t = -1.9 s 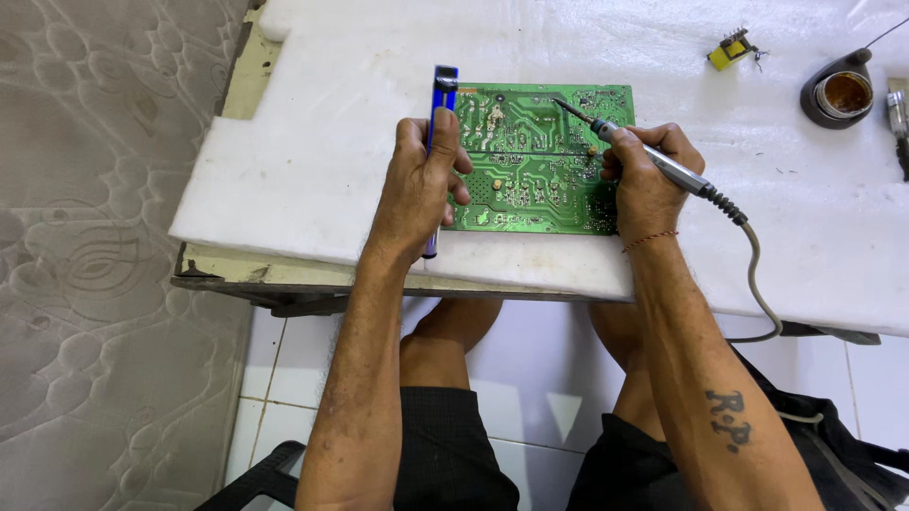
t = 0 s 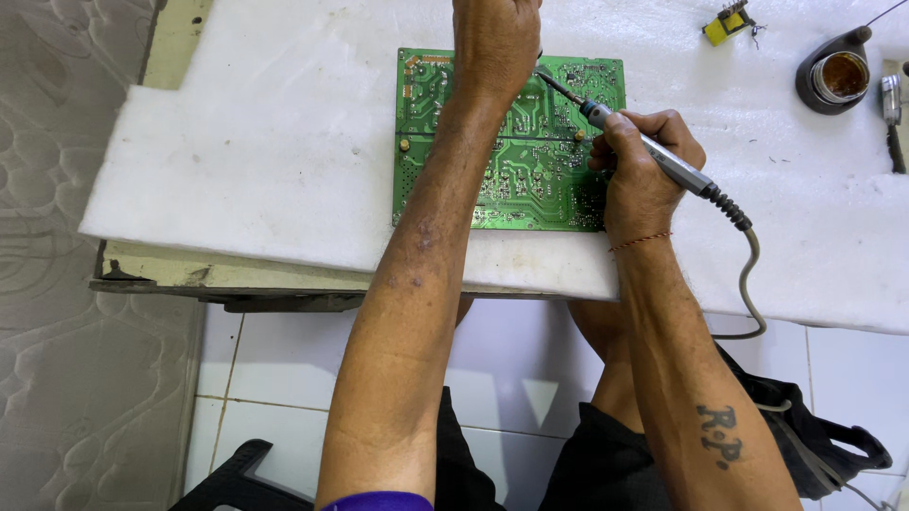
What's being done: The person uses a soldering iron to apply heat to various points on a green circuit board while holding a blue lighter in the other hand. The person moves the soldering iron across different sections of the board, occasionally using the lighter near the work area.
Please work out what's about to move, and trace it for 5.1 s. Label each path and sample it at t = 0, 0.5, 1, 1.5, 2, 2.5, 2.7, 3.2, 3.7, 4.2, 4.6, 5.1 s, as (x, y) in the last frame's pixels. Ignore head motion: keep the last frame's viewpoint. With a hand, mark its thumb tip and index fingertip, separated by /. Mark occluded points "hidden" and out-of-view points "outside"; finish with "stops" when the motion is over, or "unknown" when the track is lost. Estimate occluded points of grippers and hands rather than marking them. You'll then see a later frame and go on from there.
blue and silver desoldering pump: hidden hidden (530, 2) (374, 105) (371, 99) (388, 103) (390, 107) (389, 107) (387, 108) (378, 97) (320, 80) (344, 69)
right hand: (609, 115)/(615, 119) (617, 118)/(616, 129) (625, 120)/(628, 129) (613, 117)/(616, 128) (619, 116)/(626, 131) (608, 118)/(612, 131) (607, 120)/(611, 130) (599, 119)/(606, 134) stops

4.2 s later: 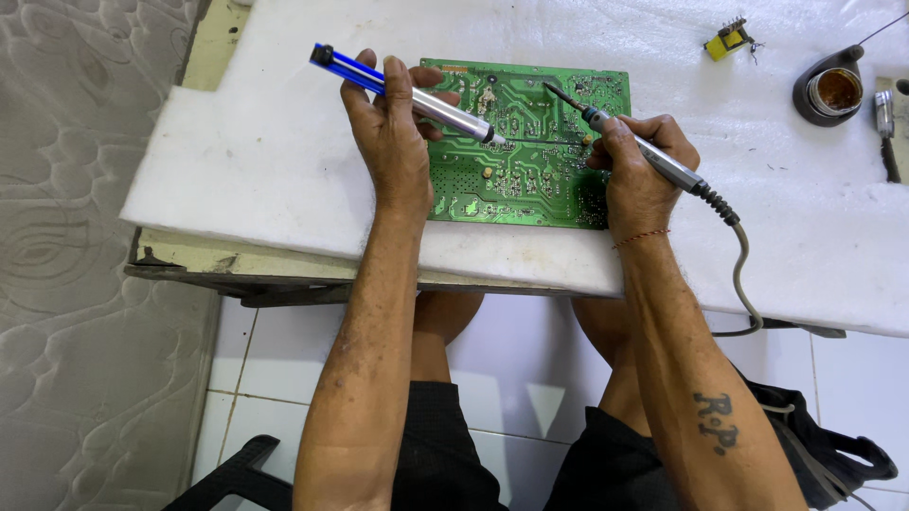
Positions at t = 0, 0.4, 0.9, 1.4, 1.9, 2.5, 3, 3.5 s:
grey soldering iron: (642, 146) (648, 149) (645, 149) (646, 148) (650, 150) (655, 148) (662, 146) (649, 142)
blue and silver desoldering pump: (406, 95) (364, 70) (381, 64) (489, 34) hidden hidden (422, 37) (415, 78)
left hand: (390, 64)/(381, 54) outside/(369, 43) outside/(363, 10) outside/(486, 1) outside/(545, 29) outside/(557, 20) (420, 24)/(402, 5) (413, 65)/(398, 50)
right hand: (608, 119)/(613, 135) (616, 124)/(620, 136) (611, 123)/(617, 137) (613, 123)/(618, 134) (614, 120)/(620, 120) (623, 119)/(624, 128) (634, 116)/(636, 129) (614, 117)/(618, 127)

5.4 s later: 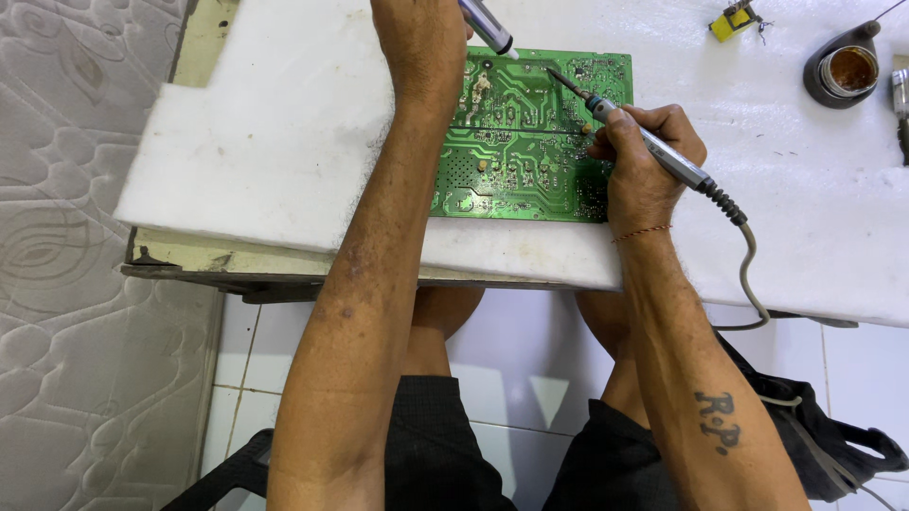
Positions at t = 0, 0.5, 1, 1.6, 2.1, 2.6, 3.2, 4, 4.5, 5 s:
blue and silver desoldering pump: hidden (464, 16) (422, 14) (419, 27) (519, 46) hidden hidden (382, 59) (432, 39) (465, 29)
right hand: (611, 111)/(620, 112) (613, 112)/(622, 113) (606, 112)/(617, 123) (608, 116)/(616, 131) (610, 112)/(618, 125) (610, 114)/(616, 126) (637, 108)/(638, 121) (620, 113)/(626, 125) stops

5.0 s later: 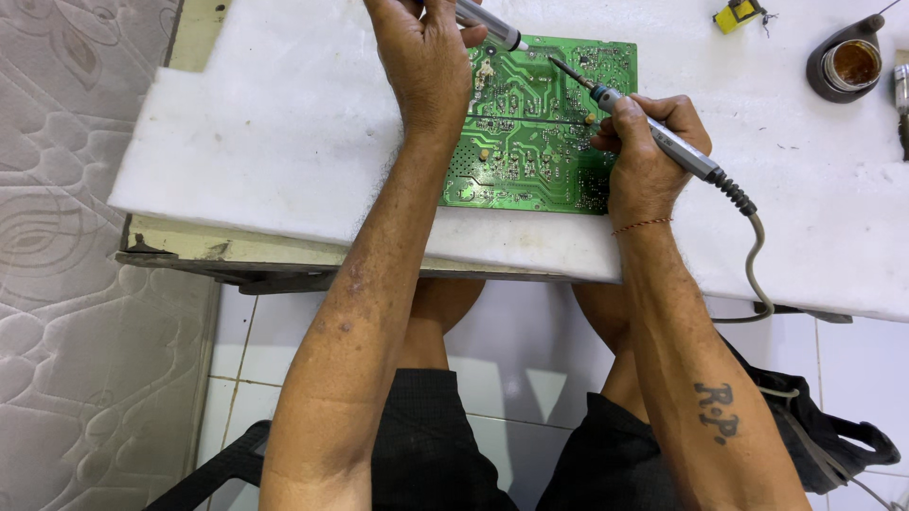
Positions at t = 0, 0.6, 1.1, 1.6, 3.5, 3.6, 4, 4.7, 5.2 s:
blue and silver desoldering pump: (470, 13) (465, 29) (418, 86) (459, 43) hidden hidden (401, 7) (399, 76) (399, 75)
left hand: outside outside outside (403, 70)/(413, 73) unknown

